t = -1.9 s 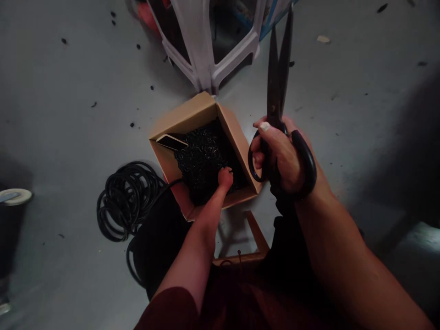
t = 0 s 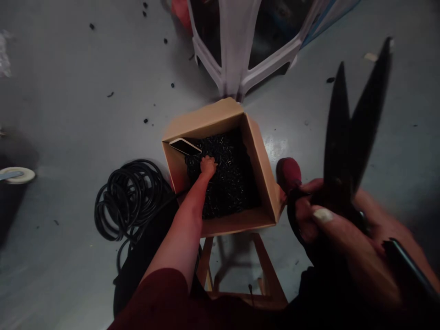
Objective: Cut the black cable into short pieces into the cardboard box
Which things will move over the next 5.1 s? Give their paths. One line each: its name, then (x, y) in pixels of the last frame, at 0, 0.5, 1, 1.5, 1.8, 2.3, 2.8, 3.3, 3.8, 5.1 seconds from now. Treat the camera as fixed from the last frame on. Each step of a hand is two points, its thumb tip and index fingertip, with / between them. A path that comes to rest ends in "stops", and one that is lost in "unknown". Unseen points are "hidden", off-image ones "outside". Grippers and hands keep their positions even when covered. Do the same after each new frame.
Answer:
large black scissors: hidden (304, 199) (269, 214) (225, 226) (228, 232) (235, 234) (232, 233) (231, 233) (232, 233) (228, 226)
short black cable pieces: (208, 159) (220, 160) (199, 180) (167, 190) (178, 192) (190, 189) (187, 190) (189, 187) (197, 188) (194, 189)
left hand: (215, 164)/(216, 163) (224, 161)/(224, 160) (196, 186)/(196, 165) (169, 197)/(164, 186) (181, 200)/(177, 187) (189, 197)/(188, 181) (185, 196)/(182, 183) (186, 198)/(183, 184) (192, 199)/(193, 187) (192, 195)/(192, 184)

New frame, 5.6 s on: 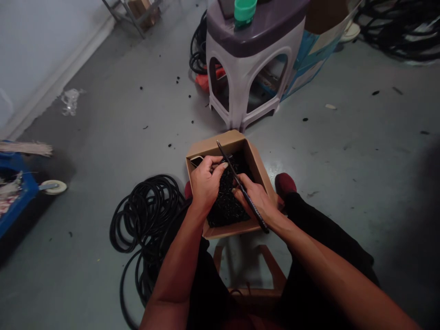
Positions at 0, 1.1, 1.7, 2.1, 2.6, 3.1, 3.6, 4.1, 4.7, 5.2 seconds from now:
large black scissors: (240, 185) (244, 182) (242, 182) (242, 183) (241, 183) (243, 185) (242, 185) (246, 180) (264, 166) (260, 168)
short black cable pieces: (224, 162) (228, 160) (227, 162) (226, 161) (224, 160) (224, 162) (221, 163) (224, 160) (231, 170) (241, 173)
left hand: (223, 165)/(223, 161) (228, 164)/(227, 156) (225, 157)/(224, 159) (224, 160)/(222, 158) (224, 162)/(222, 158) (224, 164)/(223, 159) (220, 164)/(220, 159) (222, 163)/(221, 155) (237, 172)/(233, 171) (244, 176)/(240, 174)
right hand: (237, 191)/(235, 189) (234, 186)/(235, 180) (233, 187)/(234, 181) (232, 188)/(234, 181) (231, 189)/(234, 181) (233, 188)/(234, 184) (234, 189)/(236, 189) (236, 185)/(239, 187) (253, 168)/(253, 172) (249, 173)/(250, 173)

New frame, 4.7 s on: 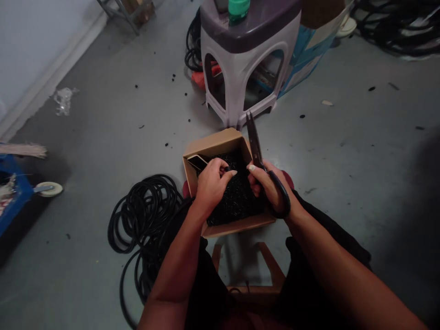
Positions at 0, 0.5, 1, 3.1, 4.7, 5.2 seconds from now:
large black scissors: (260, 165) (255, 167) (252, 167) (287, 161) (275, 162) (263, 167)
short black cable pieces: (227, 170) (237, 172) (234, 170) hidden hidden hidden
left hand: (233, 171)/(228, 170) (240, 176)/(236, 173) (240, 172)/(231, 170) (224, 191)/(221, 191) (226, 168)/(225, 164) (230, 164)/(229, 159)
right hand: (248, 167)/(249, 170) (245, 172)/(246, 172) (241, 175)/(243, 174) (274, 166)/(273, 167) (265, 169)/(264, 168) (254, 175)/(253, 173)

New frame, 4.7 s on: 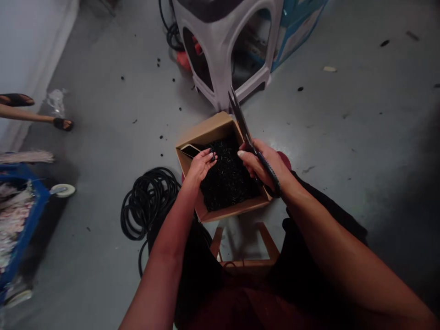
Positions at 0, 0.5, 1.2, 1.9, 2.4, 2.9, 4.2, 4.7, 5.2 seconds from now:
large black scissors: (250, 145) (238, 151) (239, 144) (238, 147) (224, 163) (219, 173) stops
short black cable pieces: (212, 155) (206, 154) (216, 156) (218, 159) (190, 149) (189, 147) (192, 153) stops
left hand: (213, 156)/(212, 152) (207, 152)/(206, 147) (212, 158)/(208, 150) (216, 163)/(216, 156) (191, 149)/(188, 148) (190, 149)/(188, 146) (197, 151)/(196, 148) (196, 151)/(195, 149) (193, 149)/(190, 149)
right hand: (239, 153)/(240, 152) (229, 160)/(231, 158) (223, 155)/(229, 145) (222, 156)/(227, 146) (211, 172)/(216, 159) (204, 182)/(210, 169) (214, 177)/(214, 174) (216, 178)/(215, 176) (214, 178)/(215, 179)

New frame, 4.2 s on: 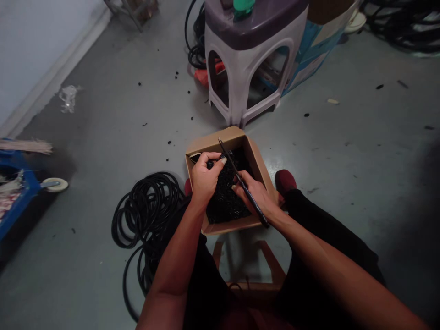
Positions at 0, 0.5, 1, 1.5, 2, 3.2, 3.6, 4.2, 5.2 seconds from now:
large black scissors: (241, 182) (241, 182) (241, 181) (251, 168) (268, 163) (248, 168) (262, 208) (298, 313) (248, 328)
long coiled black cable: (148, 216) (148, 216) (148, 216) (148, 216) (148, 216) (139, 225) (106, 282) outside outside
left hand: (223, 160)/(221, 156) (222, 160)/(219, 158) (221, 158)/(216, 157) (209, 154)/(220, 154) (210, 150)/(217, 151) (183, 207)/(183, 206) (135, 285)/(141, 263) outside outside/(208, 309)
right hand: (236, 187)/(235, 184) (237, 189)/(235, 186) (237, 189)/(237, 190) (243, 176)/(244, 177) (256, 164)/(257, 167) (239, 174)/(243, 178) unknown

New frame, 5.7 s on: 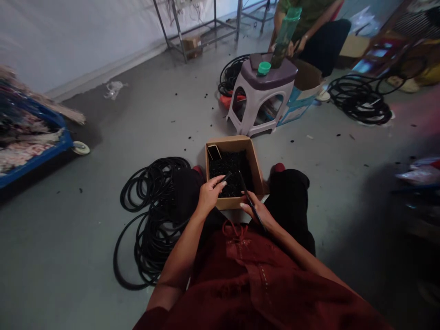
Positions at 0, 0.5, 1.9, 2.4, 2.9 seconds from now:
large black scissors: (247, 195) (249, 199) (248, 194) (248, 192) (258, 195)
long coiled black cable: (157, 209) (165, 205) (163, 208) stops
left hand: (225, 183)/(225, 176) (236, 186)/(236, 181) (239, 186)/(240, 181) (239, 184)/(240, 179) (241, 185)/(243, 178)
right hand: (241, 204)/(241, 193) (242, 204)/(242, 194) (247, 201)/(245, 197) (248, 200)/(247, 198) (252, 197)/(252, 198)

